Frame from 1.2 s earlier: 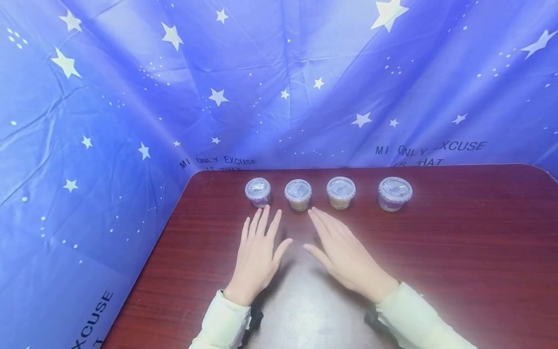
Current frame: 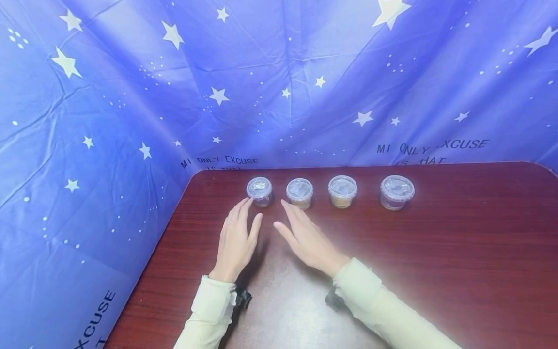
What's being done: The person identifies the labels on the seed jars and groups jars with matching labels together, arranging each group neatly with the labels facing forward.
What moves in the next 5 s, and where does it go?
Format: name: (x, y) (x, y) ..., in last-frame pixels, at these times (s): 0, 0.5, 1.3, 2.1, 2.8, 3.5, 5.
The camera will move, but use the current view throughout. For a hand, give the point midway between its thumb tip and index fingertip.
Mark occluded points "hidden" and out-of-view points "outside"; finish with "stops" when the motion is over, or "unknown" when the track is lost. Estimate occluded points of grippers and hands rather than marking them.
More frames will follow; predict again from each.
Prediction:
clear seed jar with purple label: (260, 192) (260, 192) (260, 192) (259, 192) (257, 192) (256, 194) (262, 204)
left hand: (259, 207) (252, 201) (250, 193) (250, 188) (254, 190) (251, 191) (254, 200)
right hand: (283, 212) (276, 208) (276, 198) (272, 190) (270, 192) (266, 193) (275, 200)

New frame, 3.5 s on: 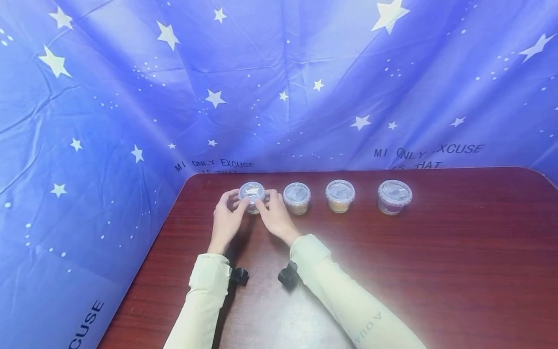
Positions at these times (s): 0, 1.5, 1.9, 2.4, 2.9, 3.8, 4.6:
clear seed jar with purple label: (253, 198) (259, 208) (266, 212) (279, 217) (292, 221) (311, 227) (321, 230)
left hand: (247, 195) (251, 204) (257, 208) (270, 212) (285, 215) (303, 219) (313, 217)
right hand: (263, 197) (273, 204) (279, 207) (293, 211) (309, 215) (331, 220) (334, 214)

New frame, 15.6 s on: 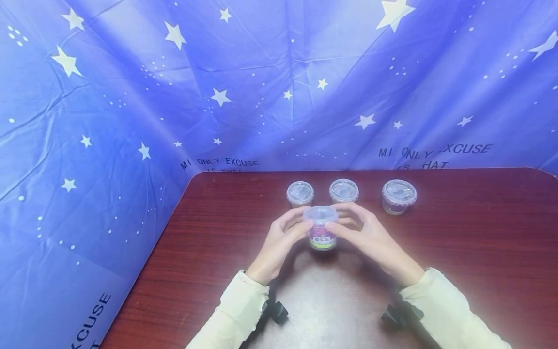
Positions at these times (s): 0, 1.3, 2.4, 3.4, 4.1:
left hand: (315, 216) (312, 220) (295, 199) (294, 191) (295, 193)
right hand: (332, 217) (323, 226) (320, 197) (310, 187) (308, 189)

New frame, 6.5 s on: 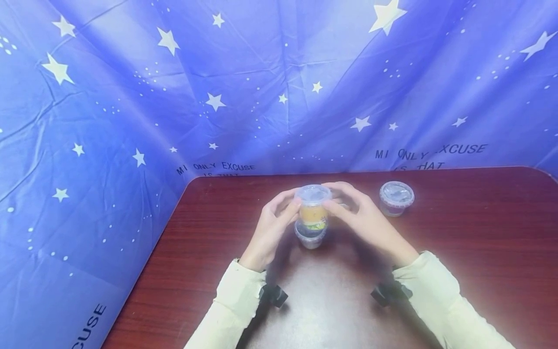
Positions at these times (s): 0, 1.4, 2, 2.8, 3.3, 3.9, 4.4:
clear seed jar with yellow label: (313, 207) (319, 210) (318, 212) (321, 213) (321, 215) stops
left hand: (306, 196) (315, 201) (314, 203) (313, 201) (318, 203) stops
right hand: (328, 195) (328, 198) (331, 200) (333, 199) (332, 201) (335, 203) (336, 204)

